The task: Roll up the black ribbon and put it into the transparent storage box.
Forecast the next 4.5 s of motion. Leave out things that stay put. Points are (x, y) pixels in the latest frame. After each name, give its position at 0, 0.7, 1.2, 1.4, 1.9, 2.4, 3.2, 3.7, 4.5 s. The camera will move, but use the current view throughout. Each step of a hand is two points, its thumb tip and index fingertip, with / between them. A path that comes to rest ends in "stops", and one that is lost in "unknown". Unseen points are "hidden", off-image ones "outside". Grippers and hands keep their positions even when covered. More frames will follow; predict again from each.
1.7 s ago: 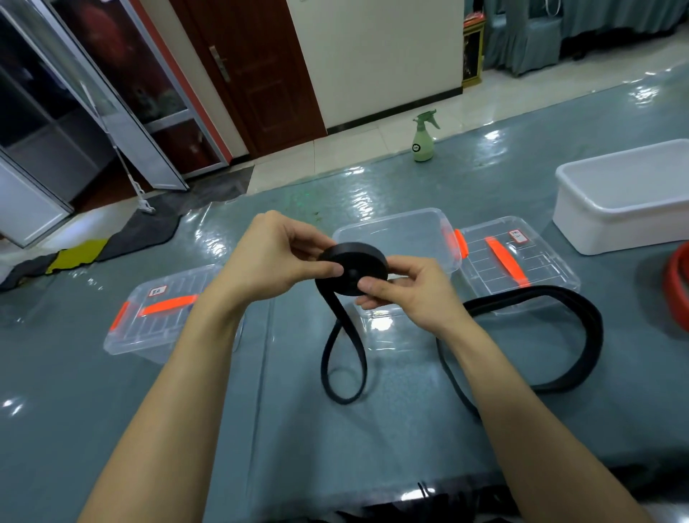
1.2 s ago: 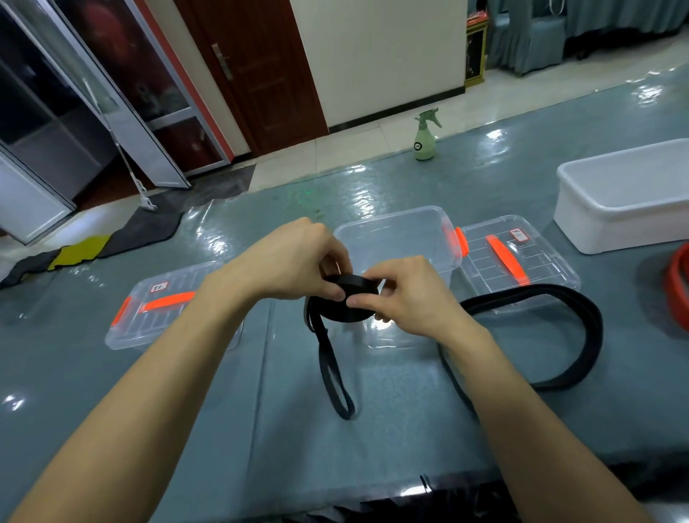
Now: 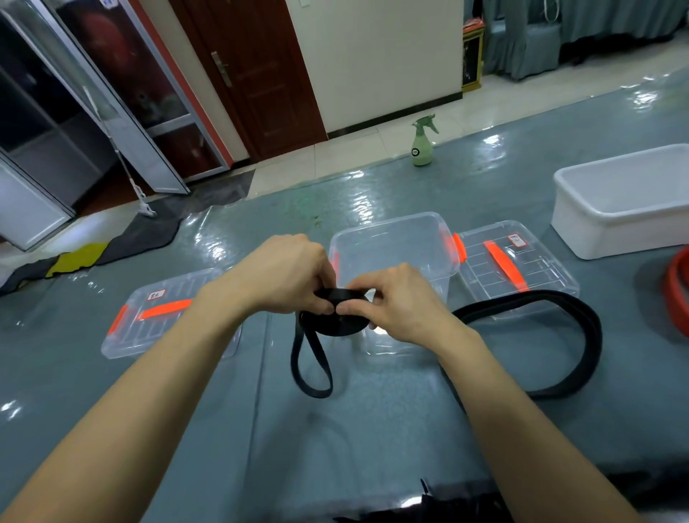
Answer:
narrow black ribbon: (337, 313) (334, 292) (327, 309) (329, 308) (333, 300) (317, 325) (320, 330) (296, 333) (278, 361)
left hand: (330, 301)/(325, 291) (323, 301)/(321, 287) (319, 307)/(316, 292) (321, 304)/(316, 287) (325, 297)/(329, 278) (312, 322)/(310, 309) (272, 354)/(275, 345) (184, 316)/(202, 318) (261, 350)/(267, 339)
right hand: (337, 305)/(345, 299) (342, 291)/(344, 282) (329, 312)/(336, 305) (329, 316)/(338, 310) (336, 305)/(339, 296) (314, 348)/(320, 315) (314, 333)/(337, 339) (290, 335)/(303, 341) (281, 367)/(304, 364)

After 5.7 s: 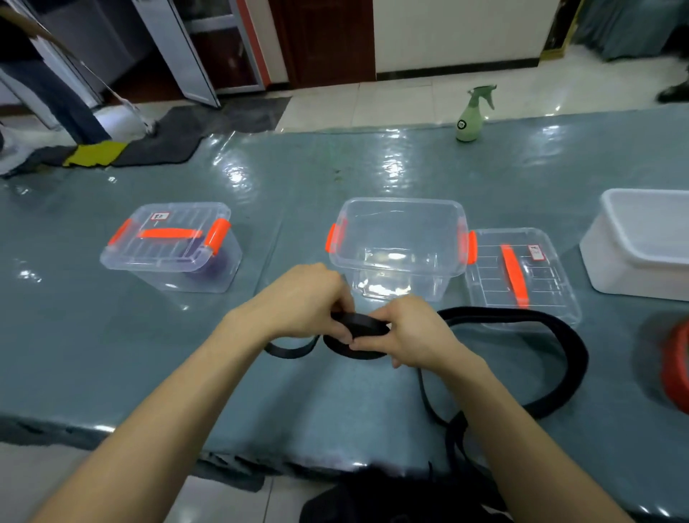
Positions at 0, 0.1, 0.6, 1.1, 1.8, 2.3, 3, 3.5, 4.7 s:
narrow black ribbon: (355, 334) (359, 323) (344, 281) (322, 296) (357, 229) (376, 220) (396, 226) (392, 250) (402, 267)
left hand: (349, 335)/(343, 318) (345, 325)/(346, 309) (321, 284)/(325, 268) (317, 286)/(322, 274) (329, 211)/(330, 197) (344, 202)/(354, 191) (386, 219)/(384, 206) (379, 259)/(385, 241) (390, 277)/(378, 249)
right hand: (350, 340)/(366, 341) (358, 328)/(370, 330) (344, 289)/(349, 286) (320, 296)/(329, 295) (364, 227)/(367, 241) (383, 216)/(384, 232) (381, 257)/(419, 213) (388, 274)/(415, 245) (453, 240)/(443, 231)

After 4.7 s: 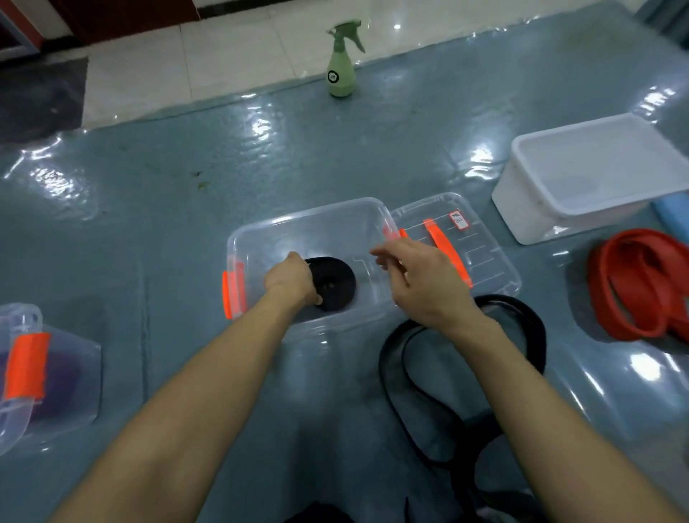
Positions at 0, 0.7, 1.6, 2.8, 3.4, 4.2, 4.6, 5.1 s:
wide black ribbon: (469, 434) (469, 434) (424, 346) (260, 365) (274, 399) outside outside outside
left hand: (321, 300)/(293, 269) (383, 295)/(370, 288) (277, 407)/(270, 401) (331, 385)/(328, 380) (252, 392)/(275, 341) (50, 119)/(59, 111) (8, 130)/outside (174, 181)/(151, 121)
right hand: (393, 260)/(376, 249) (487, 363)/(510, 343) (451, 370)/(432, 353) (425, 393)/(422, 389) (372, 337)/(387, 321) (163, 22)/(179, 83) outside (287, 102)/(225, 140)

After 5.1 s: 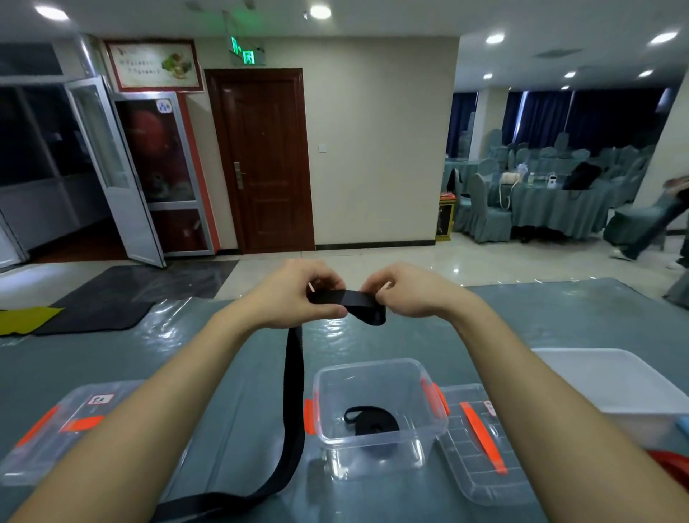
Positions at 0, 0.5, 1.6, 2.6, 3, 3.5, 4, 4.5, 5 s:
wide black ribbon: (295, 345) (319, 359) (354, 437) (364, 398) (360, 402) (357, 414) (348, 443) (352, 417) (361, 425)
left hand: (345, 309)/(343, 292) (363, 322)/(363, 306) (357, 453)/(347, 420) (353, 439)/(350, 408) (351, 423)/(351, 399) (349, 437)/(347, 407) (352, 462)/(349, 439) (348, 443)/(346, 410) (351, 453)/(354, 420)
right hand: (384, 294)/(361, 302) (356, 340)/(370, 323) (363, 463)/(364, 437) (370, 415)/(368, 398) (367, 422)/(363, 406) (358, 429)/(366, 409) (354, 460)/(355, 434) (364, 438)/(361, 413) (369, 440)/(369, 422)

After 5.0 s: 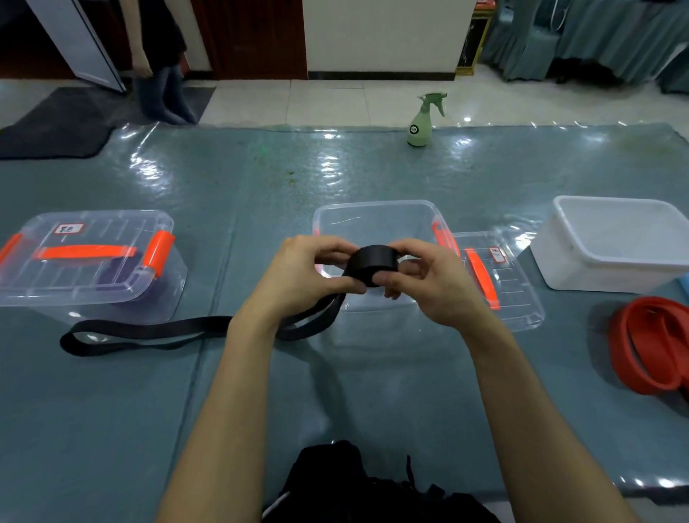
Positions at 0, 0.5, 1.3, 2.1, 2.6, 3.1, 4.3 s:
wide black ribbon: (371, 264) (357, 283) (357, 283) (348, 281) (347, 298) (382, 259) (471, 302)
left hand: (359, 291)/(364, 259) (355, 303)/(356, 275) (355, 301)/(353, 283) (343, 305)/(347, 268) (353, 319)/(331, 299) (379, 283)/(379, 253) (462, 324)/(464, 288)
right hand: (379, 279)/(381, 262) (363, 303)/(366, 281) (365, 299)/(368, 279) (361, 297)/(362, 278) (350, 326)/(346, 291) (393, 279)/(391, 262) (471, 321)/(468, 295)

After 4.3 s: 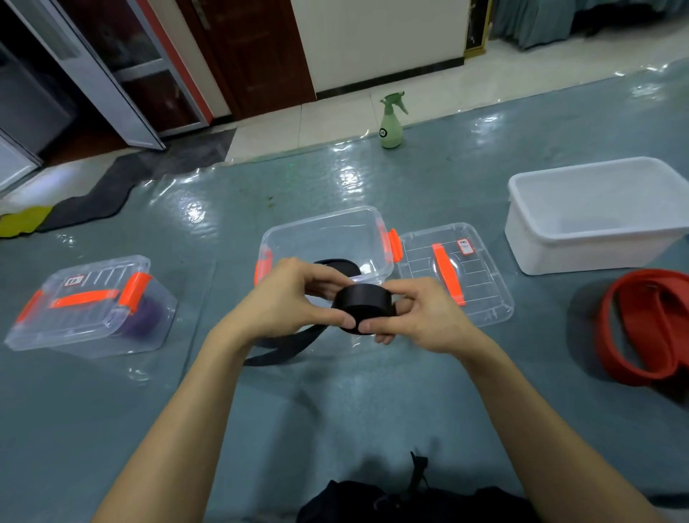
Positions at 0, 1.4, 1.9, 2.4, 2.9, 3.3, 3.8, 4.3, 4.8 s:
wide black ribbon: (362, 306) (354, 296) (367, 276) (357, 293) (363, 286) (363, 294) (373, 288) (401, 271) (369, 298)
left hand: (350, 329)/(355, 293) (337, 321)/(340, 296) (349, 305)/(351, 266) (352, 310)/(355, 279) (351, 306)/(348, 278) (356, 313)/(350, 282) (342, 313)/(355, 275) (331, 354)/(332, 335) (353, 319)/(358, 282)
right hand: (362, 325)/(361, 299) (363, 314)/(363, 286) (366, 298)/(364, 270) (343, 316)/(353, 289) (350, 312)/(355, 283) (351, 320)/(357, 293) (362, 306)/(367, 285) (390, 277)/(392, 273) (358, 318)/(362, 300)

